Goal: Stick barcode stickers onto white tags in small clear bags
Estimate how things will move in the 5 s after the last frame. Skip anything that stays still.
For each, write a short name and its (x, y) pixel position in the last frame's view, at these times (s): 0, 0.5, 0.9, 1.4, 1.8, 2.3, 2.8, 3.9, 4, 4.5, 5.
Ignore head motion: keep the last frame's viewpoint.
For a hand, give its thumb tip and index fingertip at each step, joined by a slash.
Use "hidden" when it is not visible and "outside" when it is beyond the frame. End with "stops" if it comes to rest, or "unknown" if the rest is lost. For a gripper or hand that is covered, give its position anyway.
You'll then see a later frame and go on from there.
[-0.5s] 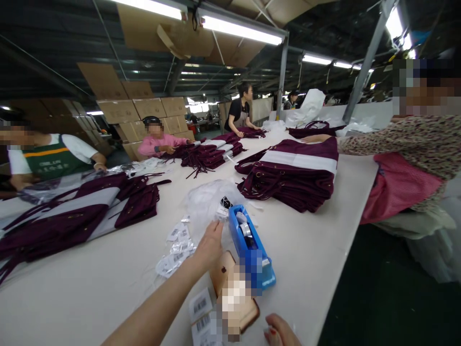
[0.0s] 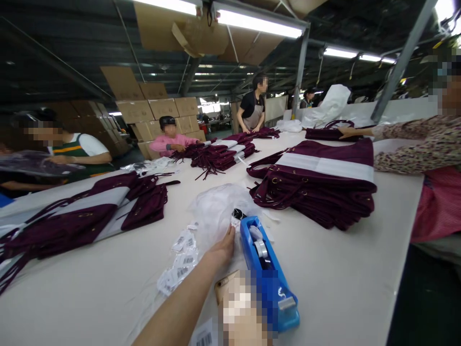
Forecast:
left hand: (228, 246)/(234, 226) (228, 262)/(238, 237) unknown

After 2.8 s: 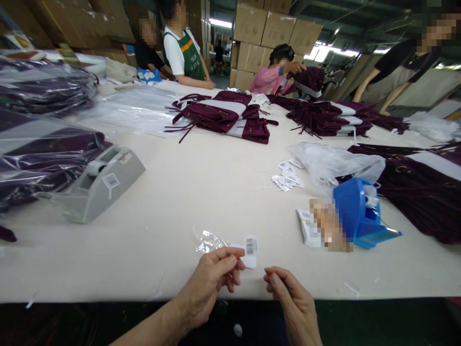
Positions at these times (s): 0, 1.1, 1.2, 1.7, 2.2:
white barcode sticker: (251, 247) (244, 256) stops
left hand: (240, 258)/(244, 257) (228, 265)/(236, 269) (228, 265)/(236, 270) (232, 269)/(240, 259) (232, 269)/(240, 259)
right hand: (271, 277)/(265, 272) (248, 254)/(253, 268) stops

